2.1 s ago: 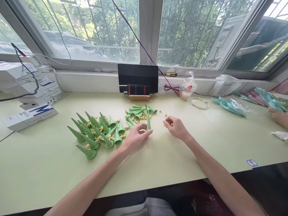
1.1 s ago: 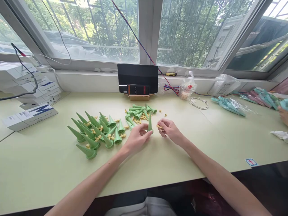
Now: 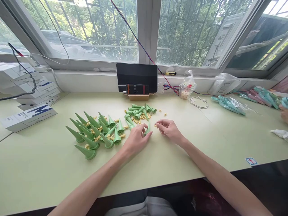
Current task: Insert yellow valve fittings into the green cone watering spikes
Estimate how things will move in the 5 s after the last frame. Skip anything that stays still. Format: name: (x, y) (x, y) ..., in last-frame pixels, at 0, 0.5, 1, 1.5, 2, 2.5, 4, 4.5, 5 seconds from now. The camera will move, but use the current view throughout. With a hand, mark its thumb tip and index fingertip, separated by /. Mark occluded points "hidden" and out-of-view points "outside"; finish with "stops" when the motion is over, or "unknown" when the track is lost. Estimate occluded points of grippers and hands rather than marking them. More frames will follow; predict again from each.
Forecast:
right hand: (156, 124)/(156, 127) (156, 124)/(156, 125) (156, 125)/(155, 125) (154, 127)/(154, 127) (154, 128)/(152, 129) (154, 128)/(152, 128) (154, 128)/(154, 131) (155, 126)/(157, 134) (155, 126)/(155, 129)

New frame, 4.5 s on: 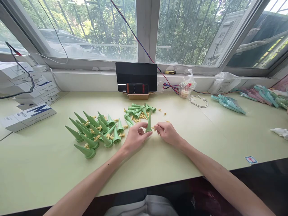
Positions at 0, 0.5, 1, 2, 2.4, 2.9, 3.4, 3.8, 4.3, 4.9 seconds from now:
right hand: (155, 125)/(157, 133) (154, 125)/(155, 128) (155, 126)/(159, 133) (153, 127)/(151, 126) (155, 128)/(155, 134) (154, 127)/(155, 135) (153, 127)/(154, 132) (152, 129)/(152, 129) (154, 128)/(155, 132) (156, 125)/(162, 132)

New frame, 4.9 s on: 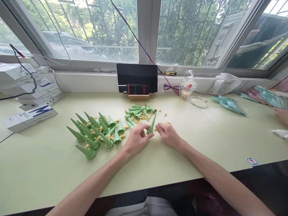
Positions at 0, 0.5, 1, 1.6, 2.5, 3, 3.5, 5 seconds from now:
left hand: (154, 134)/(152, 130) (153, 134)/(155, 130) (153, 130)/(150, 127) (153, 131)/(150, 128) (154, 129)/(151, 126) (151, 123)/(150, 125) (151, 127)/(151, 124) (153, 132)/(156, 127)
right hand: (157, 126)/(162, 132) (158, 126)/(162, 133) (155, 126)/(154, 129) (156, 127)/(159, 135) (155, 127)/(155, 131) (153, 129)/(153, 127) (155, 129)/(154, 128) (155, 127)/(159, 133)

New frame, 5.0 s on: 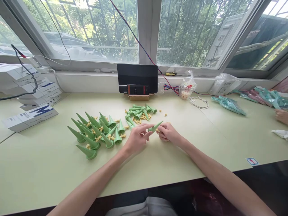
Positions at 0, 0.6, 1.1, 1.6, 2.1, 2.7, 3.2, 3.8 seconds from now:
green cone watering spike: (154, 127) (150, 122) (150, 125) (151, 123) (151, 123) (151, 123) (152, 122) (154, 124)
yellow valve fitting: (158, 131) (154, 126) (155, 127) (155, 130) (155, 129) (154, 127) (155, 128) (157, 130)
left hand: (153, 132)/(156, 127) (152, 126)/(150, 125) (152, 127)/(151, 128) (152, 129)/(150, 125) (152, 128)/(151, 123) (151, 125)/(150, 125) (151, 128)/(150, 126) (152, 130)/(152, 127)

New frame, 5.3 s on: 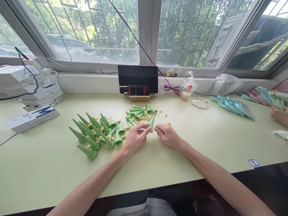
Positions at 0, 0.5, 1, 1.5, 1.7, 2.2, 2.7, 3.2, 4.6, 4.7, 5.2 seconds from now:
green cone watering spike: (152, 122) (153, 123) (152, 122) (153, 124) (153, 124) (153, 124) (153, 125) (154, 126) (151, 129) stops
yellow valve fitting: (155, 128) (154, 131) (155, 128) (155, 129) (155, 129) (156, 131) (155, 132) stops
left hand: (152, 128)/(151, 127) (152, 129)/(152, 124) (153, 127)/(152, 126) (153, 128)/(153, 130) (153, 129)/(153, 130) (153, 131)/(151, 129) (152, 128)/(153, 129) (153, 130)/(156, 133) (153, 131)/(151, 133) (152, 129)/(151, 130) (157, 137)/(158, 140)
right hand: (156, 129)/(160, 135) (155, 128)/(156, 136) (156, 125)/(157, 132) (156, 128)/(158, 134) (156, 128)/(159, 135) (155, 125)/(158, 134) (152, 130)/(158, 136) (151, 136)/(158, 138) (171, 116)/(171, 119) (170, 118)/(170, 119) (169, 124)/(170, 126)

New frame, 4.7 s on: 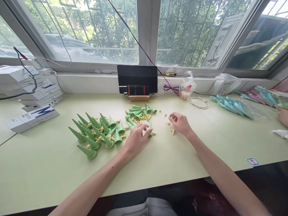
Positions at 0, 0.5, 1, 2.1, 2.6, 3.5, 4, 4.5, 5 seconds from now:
yellow valve fitting: (154, 134) (154, 134) (154, 134) (154, 134) (154, 134) (154, 133) (154, 135) (152, 131) (152, 126)
yellow valve fitting: (168, 124) (168, 124) (159, 125) (155, 129) (154, 128) (157, 125) stops
left hand: (151, 129)/(150, 130) (156, 137)/(158, 140) (154, 134)/(155, 135) (153, 131)/(152, 135) (151, 130)/(151, 135) (151, 131)/(152, 127) (152, 134)/(153, 133) (151, 133)/(152, 129) (150, 129)/(149, 123)
right hand: (169, 117)/(169, 119) (169, 124)/(169, 125) (159, 125)/(159, 127) (156, 127)/(155, 131) (155, 127)/(156, 131) (158, 122)/(160, 126) stops

